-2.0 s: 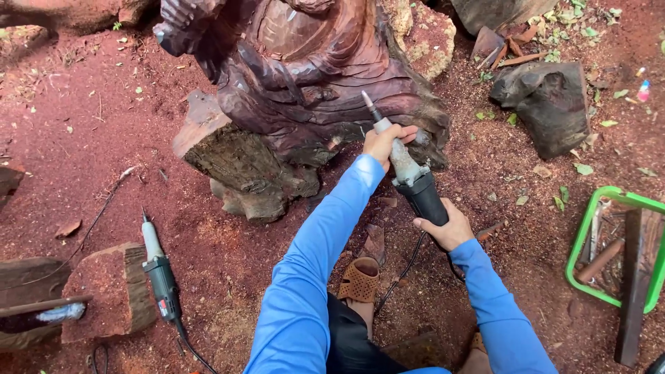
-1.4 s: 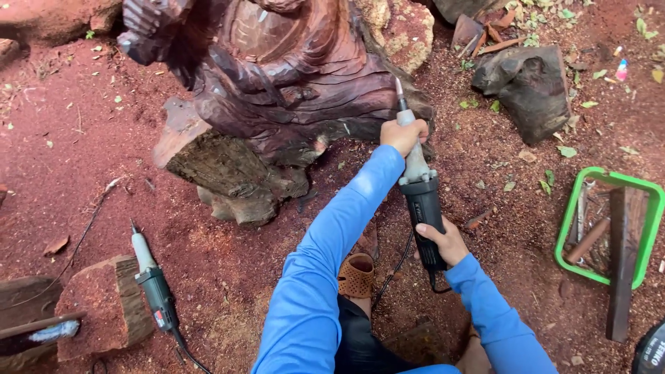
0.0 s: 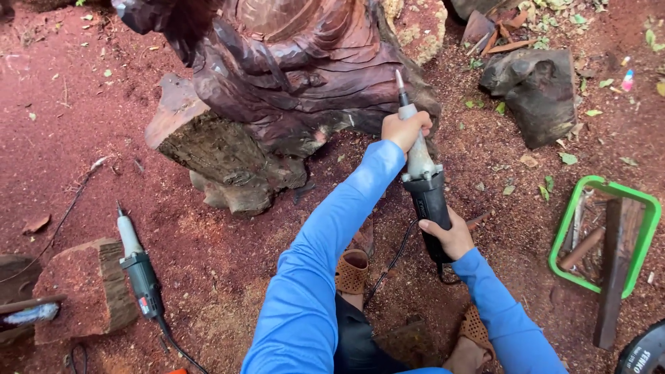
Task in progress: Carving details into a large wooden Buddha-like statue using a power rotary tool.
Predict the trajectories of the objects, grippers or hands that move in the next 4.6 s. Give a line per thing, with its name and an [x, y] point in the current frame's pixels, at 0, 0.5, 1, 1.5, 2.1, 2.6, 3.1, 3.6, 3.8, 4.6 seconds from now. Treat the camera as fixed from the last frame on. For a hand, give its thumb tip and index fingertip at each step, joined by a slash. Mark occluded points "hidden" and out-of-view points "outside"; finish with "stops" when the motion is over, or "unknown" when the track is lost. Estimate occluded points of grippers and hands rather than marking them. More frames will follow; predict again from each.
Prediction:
black and grey rotary grinder with conical bit: [423, 181] [375, 186] [372, 165] [364, 160] [373, 157] [378, 156] [386, 158] [359, 163] [354, 159] [369, 158]
left hand: [426, 124]/[424, 125] [361, 134]/[360, 138] [330, 120]/[334, 106] [325, 109]/[324, 107] [329, 112]/[335, 106] [332, 112]/[340, 109] [345, 114]/[346, 117] [316, 112]/[317, 100] [313, 106]/[316, 102] [327, 110]/[329, 104]
right hand: [413, 224]/[423, 221] [385, 227]/[395, 207] [428, 227]/[414, 163] [404, 219]/[396, 161] [427, 215]/[411, 158] [431, 215]/[417, 157] [442, 216]/[424, 159] [402, 220]/[394, 173] [400, 219]/[392, 172] [413, 217]/[404, 168]

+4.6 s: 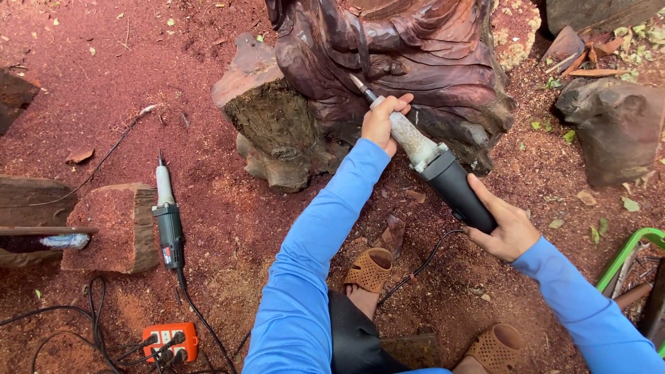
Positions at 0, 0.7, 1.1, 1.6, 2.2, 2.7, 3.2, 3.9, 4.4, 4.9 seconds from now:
black and grey rotary grinder with conical bit: [433, 161] [448, 165] [455, 165] [463, 164] [507, 172] [522, 164] [467, 155] [480, 159] [492, 164] [505, 167]
left hand: [403, 102]/[404, 97] [410, 111]/[414, 105] [416, 110]/[419, 105] [422, 111]/[430, 107] [463, 116]/[470, 114] [461, 102]/[458, 95] [420, 102]/[419, 102] [435, 107]/[437, 107] [445, 112]/[447, 111] [457, 115]/[461, 106]
right hand: [465, 232]/[469, 180] [492, 235]/[489, 177] [501, 236]/[498, 177] [519, 242]/[507, 177] [575, 261]/[570, 187] [622, 270]/[620, 194] [530, 239]/[533, 191] [546, 247]/[547, 195] [563, 256]/[562, 198] [583, 263]/[582, 203]

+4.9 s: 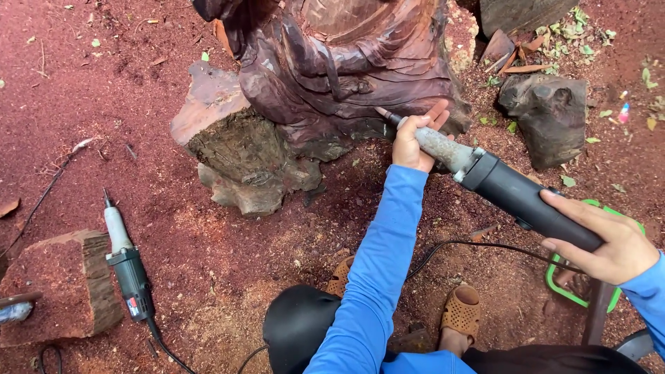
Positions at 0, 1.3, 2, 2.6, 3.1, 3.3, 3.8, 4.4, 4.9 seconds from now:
black and grey rotary grinder with conical bit: [475, 169] [510, 185] [485, 173] [493, 175] [495, 178] [495, 178] [495, 180] [490, 185] [487, 196]
left hand: [423, 121]/[426, 112] [469, 125]/[472, 119] [436, 118]/[436, 111] [445, 120]/[447, 109] [455, 123]/[454, 112] [458, 123]/[458, 113] [464, 123]/[462, 117] [466, 127]/[464, 120] [475, 139]/[474, 144]
right hand: [555, 252]/[548, 197] [568, 273]/[573, 222] [560, 262]/[559, 204] [553, 257]/[555, 206] [547, 257]/[551, 210] [543, 256]/[549, 211] [536, 255]/[543, 212] [527, 255]/[533, 215] [509, 263]/[515, 225]

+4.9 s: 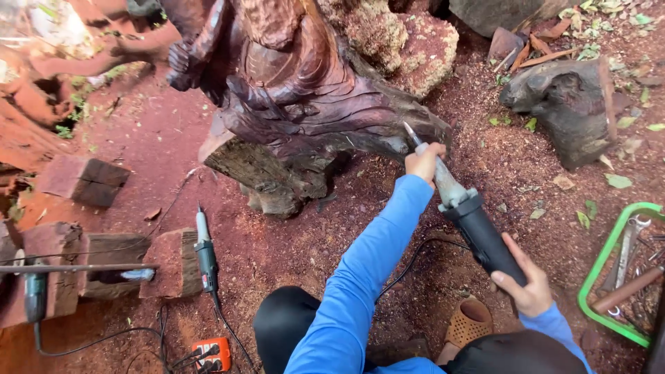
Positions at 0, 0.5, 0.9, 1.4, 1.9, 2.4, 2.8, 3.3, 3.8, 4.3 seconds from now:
black and grey rotary grinder with conical bit: [462, 206] [452, 240] [355, 234] [288, 238] [300, 250] [377, 241] [393, 226] [392, 226] stops
left hand: [439, 149]/[440, 155] [467, 184]/[467, 179] [349, 178]/[352, 177] [271, 188]/[276, 179] [296, 197]/[298, 191] [399, 193]/[388, 184] [413, 177]/[400, 169] [407, 177]/[399, 170] [398, 174]/[398, 173] [390, 173]/[393, 167]
right hand: [495, 278]/[505, 237] [460, 319]/[454, 267] [364, 316]/[374, 254] [298, 305]/[318, 253] [299, 321]/[320, 265] [356, 300]/[369, 277] [378, 289]/[386, 269] [379, 286]/[388, 265] [377, 285]/[386, 260] [380, 283]/[400, 246]

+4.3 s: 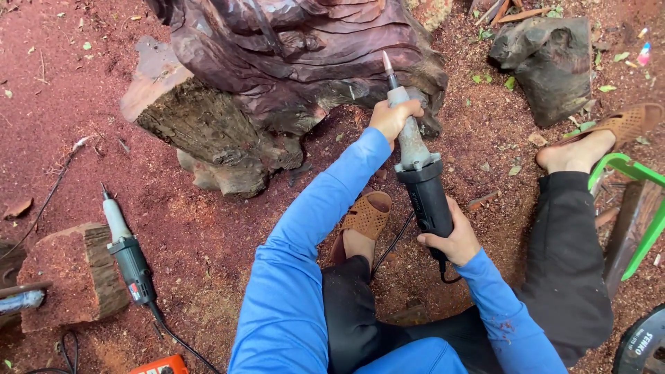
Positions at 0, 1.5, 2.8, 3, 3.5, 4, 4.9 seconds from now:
black and grey rotary grinder with conical bit: [419, 169] [397, 172] [390, 152] [385, 148] [399, 146] [409, 148] [431, 157]
left hand: [426, 109]/[416, 105] [377, 120]/[380, 115] [351, 91]/[356, 85] [344, 91]/[349, 83] [364, 91]/[367, 83] [374, 95]/[378, 99] [404, 93]/[408, 90]
right hand: [414, 239]/[430, 195] [411, 232]/[421, 182] [413, 217]/[420, 156] [410, 214]/[415, 153] [419, 214]/[428, 156] [432, 216]/[441, 161] [442, 227]/[464, 171]

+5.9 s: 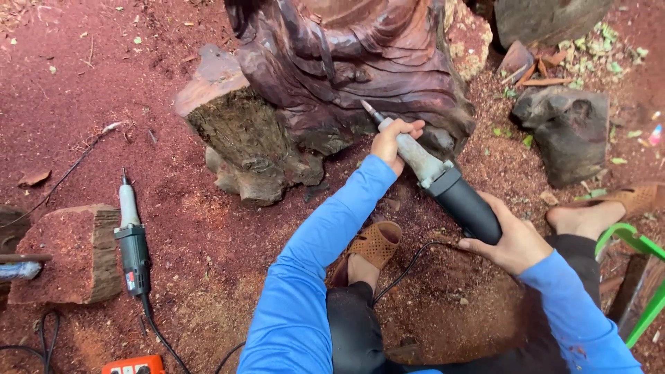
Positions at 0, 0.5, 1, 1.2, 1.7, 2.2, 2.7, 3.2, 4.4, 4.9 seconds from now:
black and grey rotary grinder with conical bit: [441, 180] [459, 186] [465, 194] [470, 198] [472, 178] [483, 185] [419, 216] [379, 193] [382, 187] [384, 193]
left hand: [405, 128]/[413, 122] [429, 128]/[433, 126] [442, 131]/[445, 134] [452, 135]/[452, 138] [432, 125]/[444, 122] [450, 125]/[454, 131] [425, 161]/[419, 164] [378, 143]/[372, 139] [377, 138]/[368, 138] [385, 145]/[381, 147]
right hand: [466, 248]/[478, 193] [482, 258]/[498, 207] [481, 268]/[503, 219] [483, 274]/[506, 227] [505, 246]/[520, 197] [511, 255]/[527, 208] [414, 268]/[427, 238] [380, 232]/[390, 210] [381, 226]/[392, 204] [385, 228]/[392, 212]

